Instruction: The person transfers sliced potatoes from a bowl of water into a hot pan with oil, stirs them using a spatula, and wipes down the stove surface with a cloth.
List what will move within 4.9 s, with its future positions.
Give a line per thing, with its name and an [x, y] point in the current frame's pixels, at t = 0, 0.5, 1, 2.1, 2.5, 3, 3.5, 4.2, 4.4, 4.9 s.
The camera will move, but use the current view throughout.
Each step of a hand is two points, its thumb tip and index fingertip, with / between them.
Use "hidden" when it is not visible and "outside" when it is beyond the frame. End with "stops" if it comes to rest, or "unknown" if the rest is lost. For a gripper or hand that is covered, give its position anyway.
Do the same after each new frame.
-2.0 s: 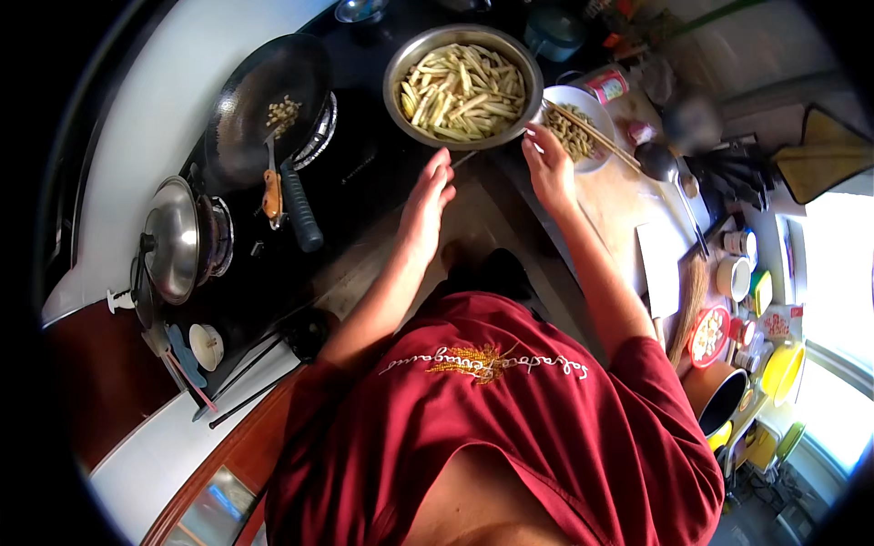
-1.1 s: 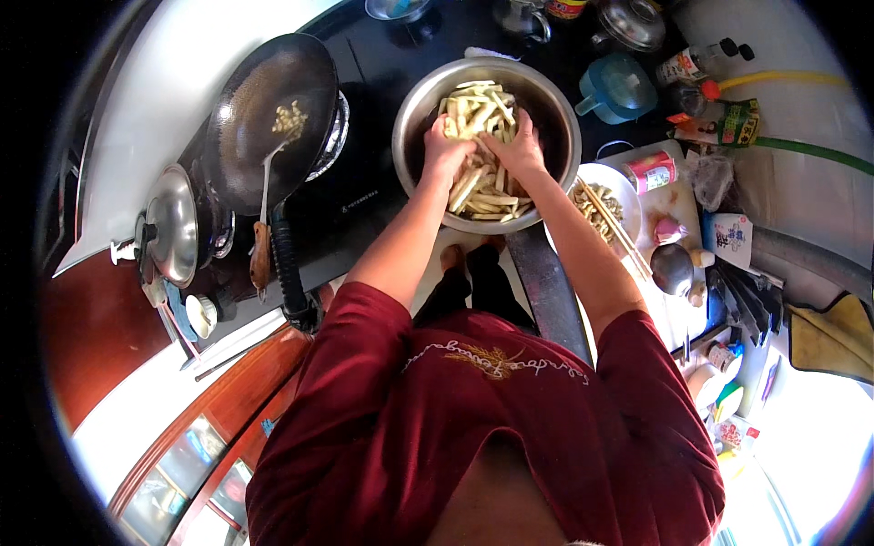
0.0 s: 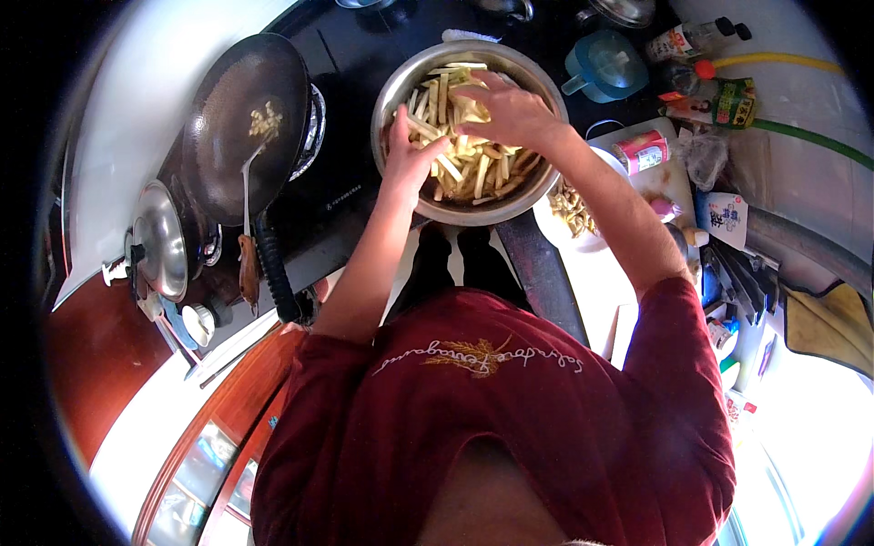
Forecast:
large bunch of potato strips: [464, 136] [465, 138] [461, 135] [475, 140] [467, 133] [462, 133] [463, 130] [488, 133] [493, 129] [505, 119]
left hand: [443, 135]/[406, 104] [430, 110]/[450, 117] [449, 105]/[413, 98] [456, 109]/[442, 111] [427, 108]/[421, 103] [416, 122]/[434, 118] [446, 125]/[430, 126] [477, 119]/[462, 114] [484, 108]/[467, 101] [502, 92]/[491, 85]
right hand: [463, 128]/[463, 90] [452, 104]/[477, 92] [485, 134]/[529, 116] [473, 88]/[488, 90] [506, 113]/[525, 102] [465, 136]/[488, 115] [467, 105]/[492, 97] [498, 106]/[497, 95] [506, 100]/[505, 84] [533, 91]/[528, 76]

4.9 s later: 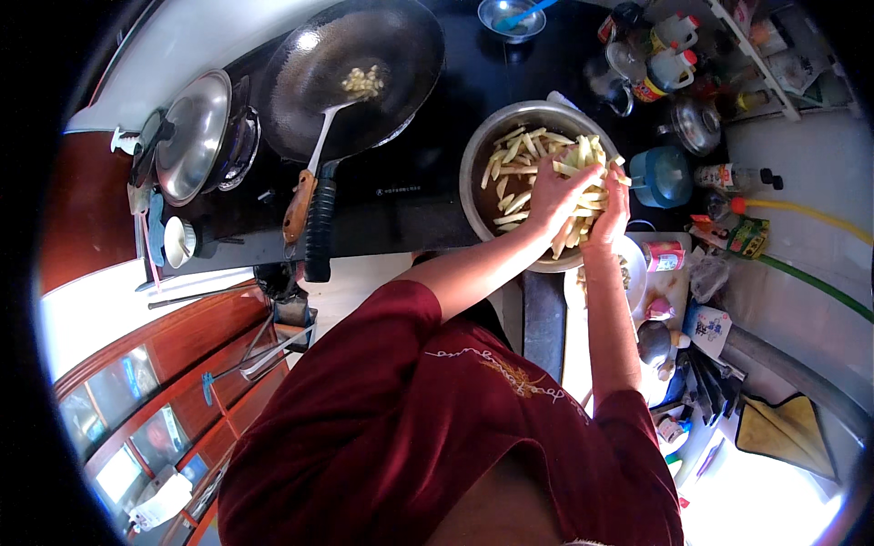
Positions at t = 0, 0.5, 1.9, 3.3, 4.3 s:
large bunch of potato strips: [579, 188] [520, 67] [344, 71] [344, 71] hidden
handful of potato strips: hidden [503, 194] [537, 180] [546, 100] hidden
left hand: [598, 168]/[585, 157] [519, 29]/[518, 30] [543, 153]/[548, 136] [555, 119]/[558, 108] [285, 195]/[300, 187]
right hand: [615, 177]/[612, 162] [553, 38]/[546, 29] [542, 162]/[553, 143] [569, 128]/[558, 112] [287, 194]/[313, 176]

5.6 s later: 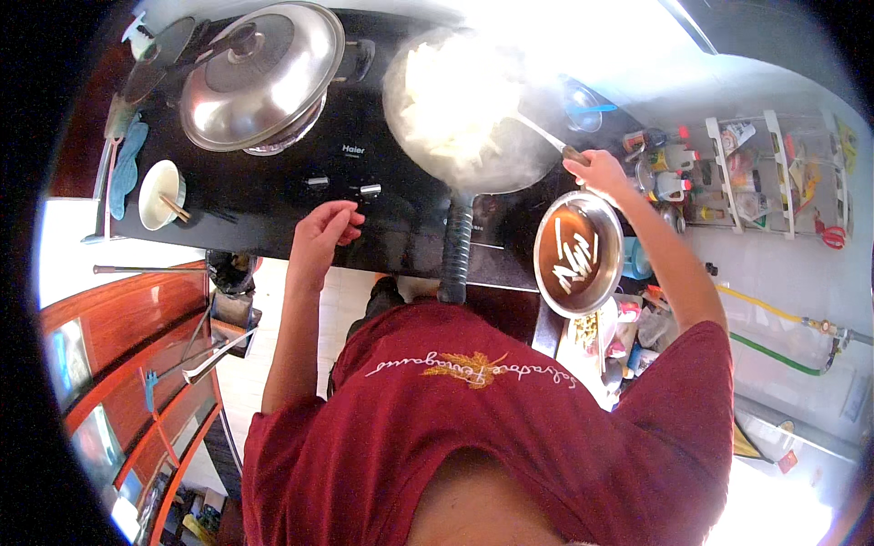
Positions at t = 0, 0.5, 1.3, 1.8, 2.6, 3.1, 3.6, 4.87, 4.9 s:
metal spatula with wooden handle: [549, 138] [577, 114] [565, 124] [558, 41] [595, 86] [567, 90] [526, 154] [548, 131] [555, 129]
left hand: [345, 209]/[353, 206] [341, 202]/[352, 198] [323, 208]/[333, 203] [328, 207]/[338, 203] [326, 219]/[336, 214] unknown
right hand: [565, 165]/[577, 165] [621, 143]/[630, 124] [597, 141]/[600, 147] [609, 51]/[582, 32] [630, 76]/[637, 70] [623, 97]/[616, 93] [563, 167]/[556, 169] [587, 150]/[581, 141] [596, 148]/[589, 139]

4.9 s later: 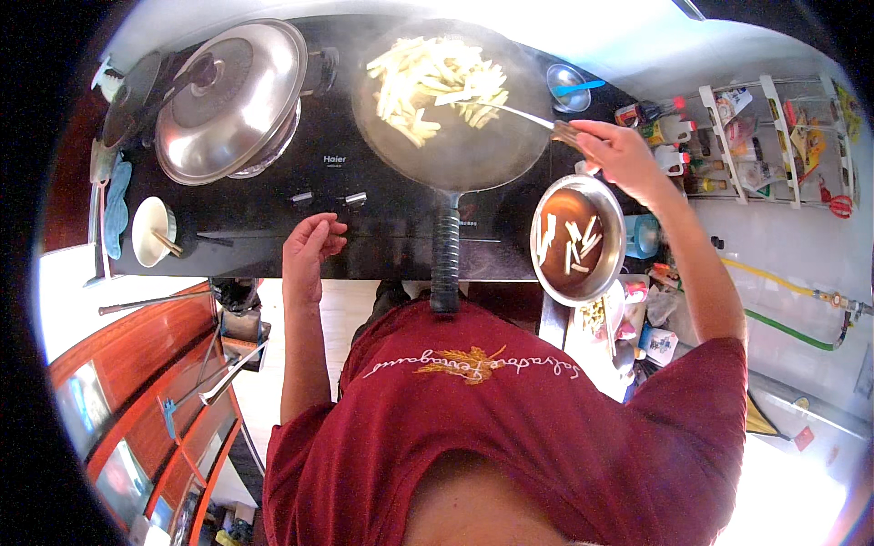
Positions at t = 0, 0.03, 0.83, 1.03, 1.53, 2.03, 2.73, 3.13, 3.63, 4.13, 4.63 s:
metal spatula with wooden handle: [535, 120] [543, 118] [531, 28] [499, 47] [477, 61] [512, 163] [476, 181] stops
small handful of potato strips: [569, 242] [569, 242] [569, 242] [569, 242] [569, 242] [569, 242] [564, 246] [543, 252] [548, 254] [586, 148] hidden
left hand: [325, 221]/[335, 215] [325, 222]/[335, 216] [311, 238]/[321, 232] [311, 242]/[320, 235] [323, 230]/[333, 225] [346, 208]/[356, 201] [550, 245]/[571, 224] [532, 243]/[544, 231] [551, 231]/[555, 236] [580, 153]/[583, 145] [554, 143]/[553, 140]
right hand: [579, 137]/[572, 127] [588, 135]/[580, 126] [579, 37]/[564, 13] [544, 58]/[521, 36] [541, 79]/[514, 65] [544, 226]/[534, 194] [558, 259]/[575, 219] [565, 264]/[559, 236] [561, 245]/[555, 238] [587, 156]/[578, 143] [565, 174]/[557, 166]

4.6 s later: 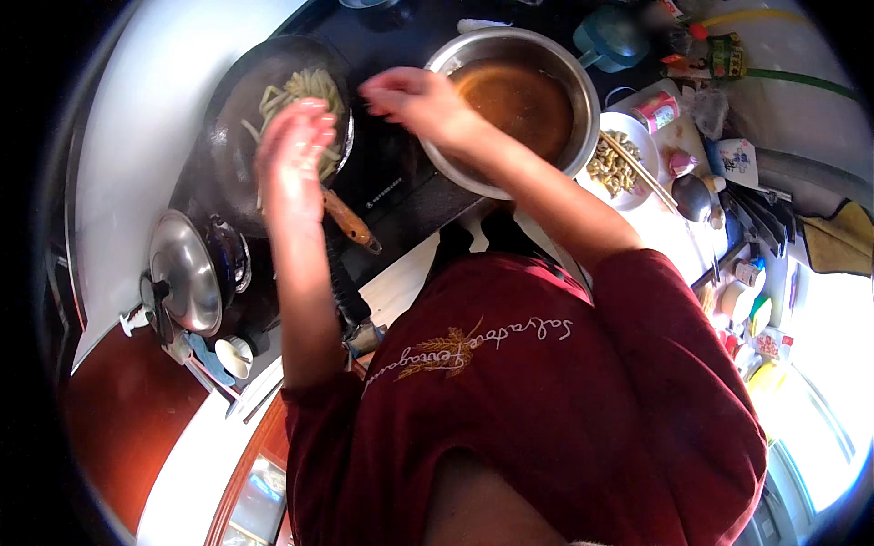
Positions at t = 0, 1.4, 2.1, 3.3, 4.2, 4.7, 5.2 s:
large stainless steel bowl: [508, 112] [518, 120] [580, 413] [621, 508] [675, 475] [686, 460] [688, 457]
mint green plastic basin: hidden hidden hidden [682, 497] [691, 439] stops
left hand: [298, 116]/[310, 103] [444, 166]/[433, 155] [564, 406]/[572, 395] [638, 500]/[640, 495] [677, 433]/[673, 427] [675, 437]/[673, 436] [679, 445]/[677, 444]
right hand: [372, 97]/[371, 91] [603, 112]/[621, 111] [584, 440]/[577, 433] [600, 521]/[597, 520] [662, 489]/[660, 491] [675, 473]/[673, 474] [677, 469]/[676, 470]

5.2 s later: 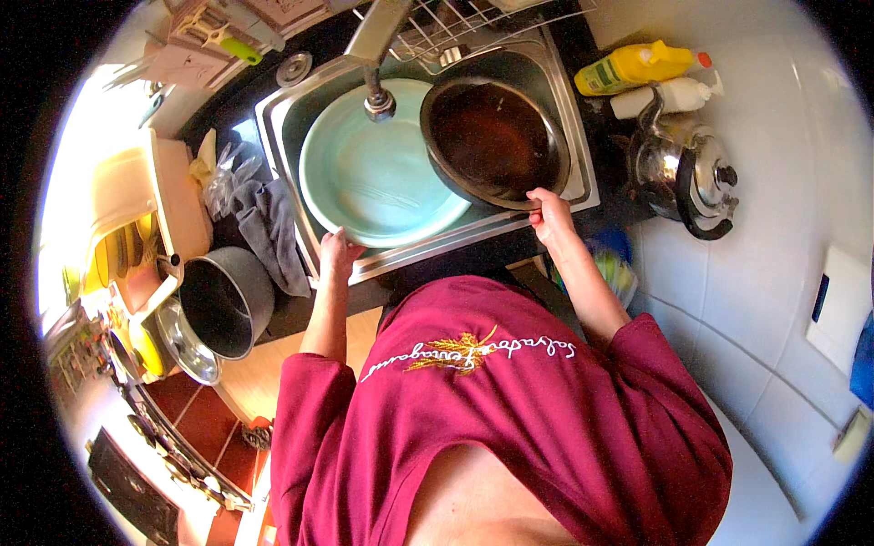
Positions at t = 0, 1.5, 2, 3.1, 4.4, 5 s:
large stainless steel bowl: [494, 142] [554, 142] [429, 184] [444, 151] [500, 156] [508, 172]
left hand: [342, 225]/[348, 226] [357, 233]/[360, 229] [361, 240]/[364, 233] [356, 247]/[360, 240] [352, 249]/[357, 248] [352, 247]/[355, 246]
right hand: [530, 191]/[536, 196] [541, 207]/[513, 205] [496, 209]/[508, 214] [490, 202]/[491, 212] [544, 207]/[542, 217] [557, 221]/[560, 227]

